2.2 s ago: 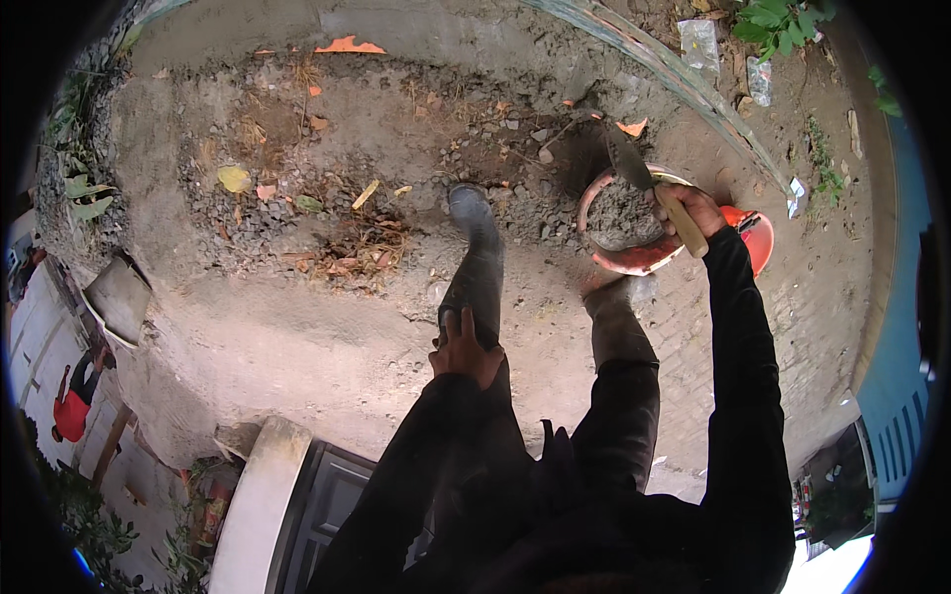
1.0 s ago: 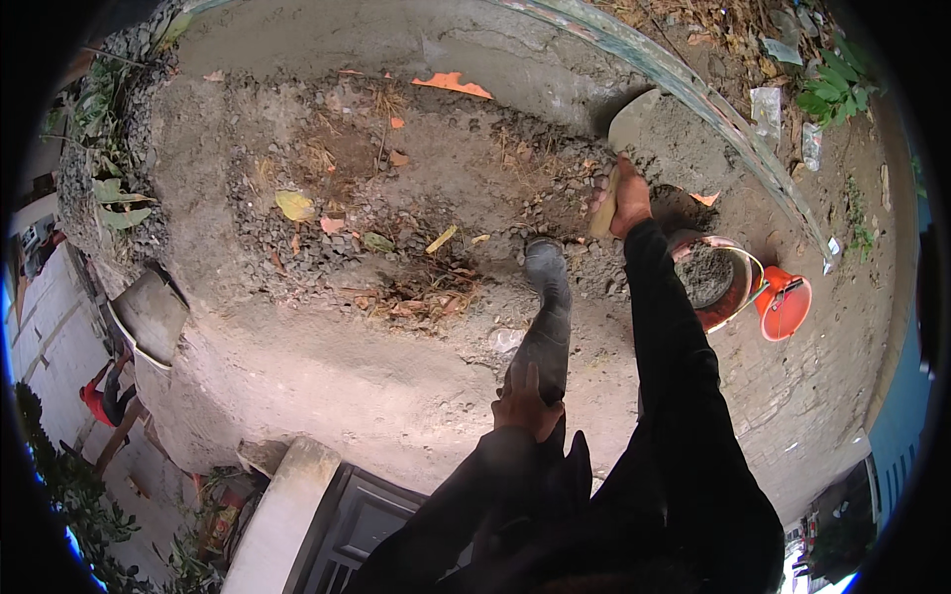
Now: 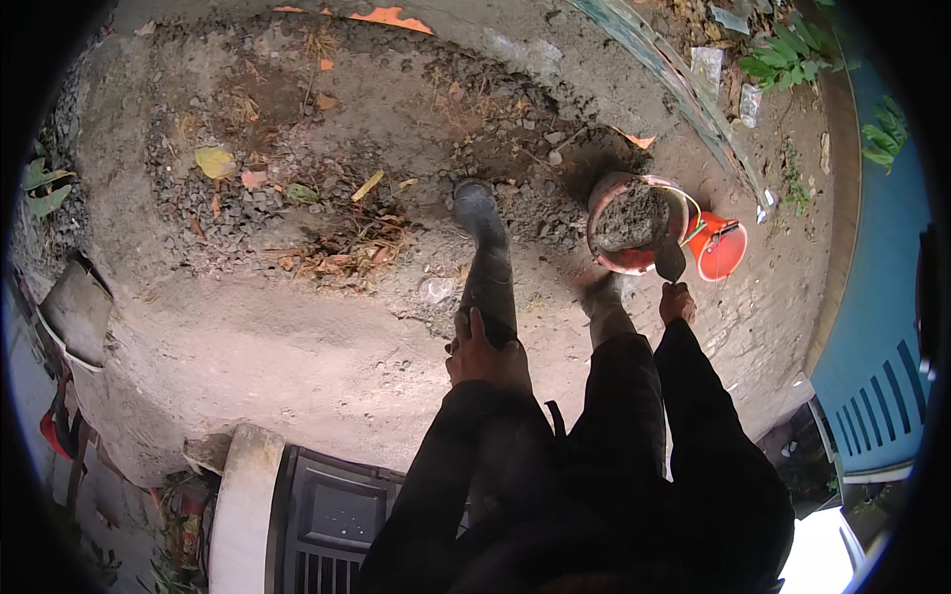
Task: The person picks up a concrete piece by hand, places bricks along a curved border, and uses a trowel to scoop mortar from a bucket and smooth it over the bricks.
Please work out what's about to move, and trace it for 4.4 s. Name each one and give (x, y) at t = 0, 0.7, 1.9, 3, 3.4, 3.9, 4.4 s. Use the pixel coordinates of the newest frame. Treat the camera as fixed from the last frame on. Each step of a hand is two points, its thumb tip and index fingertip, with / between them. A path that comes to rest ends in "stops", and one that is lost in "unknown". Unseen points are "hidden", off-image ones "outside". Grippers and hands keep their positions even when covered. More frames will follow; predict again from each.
wooden-handled trowel: (672, 270) (602, 230) (457, 8) (718, 263) (727, 289) (715, 305) (636, 125)
left hand: (511, 346)/(470, 309) (525, 362)/(485, 327) (515, 329)/(473, 296) (606, 450)/(586, 428) (606, 444)/(595, 435) (613, 464)/(601, 456) (606, 456)/(591, 451)
right hand: (664, 283)/(673, 288) (597, 236)/(587, 245) (471, 24)/(479, 40) (716, 286)/(718, 277) (725, 312)/(726, 315) (716, 311)/(711, 314) (625, 128)/(611, 128)

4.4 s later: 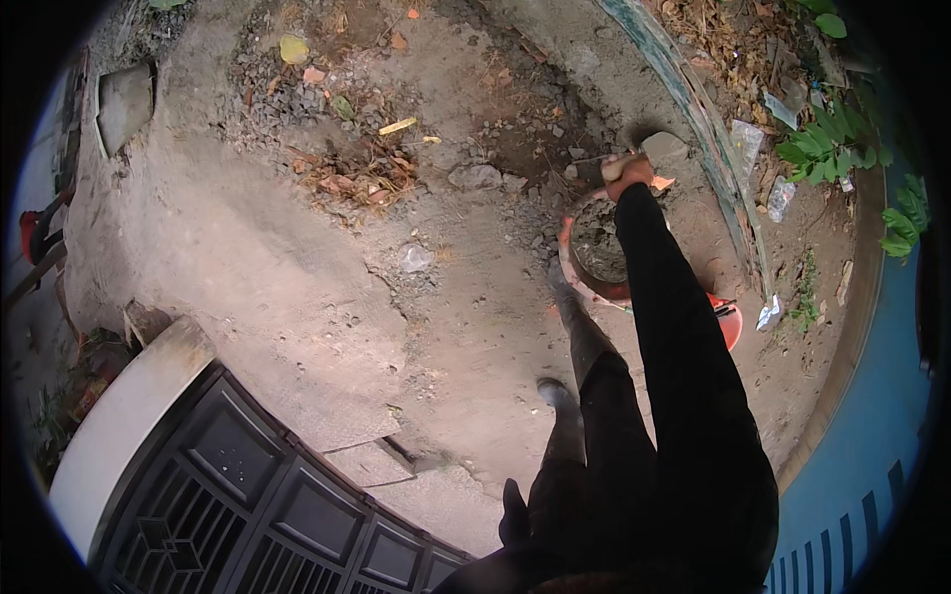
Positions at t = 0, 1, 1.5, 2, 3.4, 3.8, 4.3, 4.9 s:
wooden-handled trowel: (648, 154) (620, 276) (613, 229) (617, 53) (674, 267) (719, 269) (693, 297) (669, 406)
reddish mortar bucket: (606, 247) (606, 247) (606, 247) (606, 247) (606, 247) (606, 247) (615, 270) (637, 405)
left hand: (513, 500)/(499, 491) (509, 509)/(495, 499) (507, 508)/(494, 499) (510, 510)/(498, 503) (473, 508)/(465, 497) (525, 520)/(501, 503) (516, 515)/(501, 502) (439, 491)/(434, 477)
right hand: (636, 153)/(623, 152) (619, 288)/(632, 288) (621, 256)/(625, 257) (625, 72)/(637, 74) (668, 300)/(673, 288) (689, 270)/(694, 276) (678, 302)/(671, 307) (647, 418)/(651, 416)

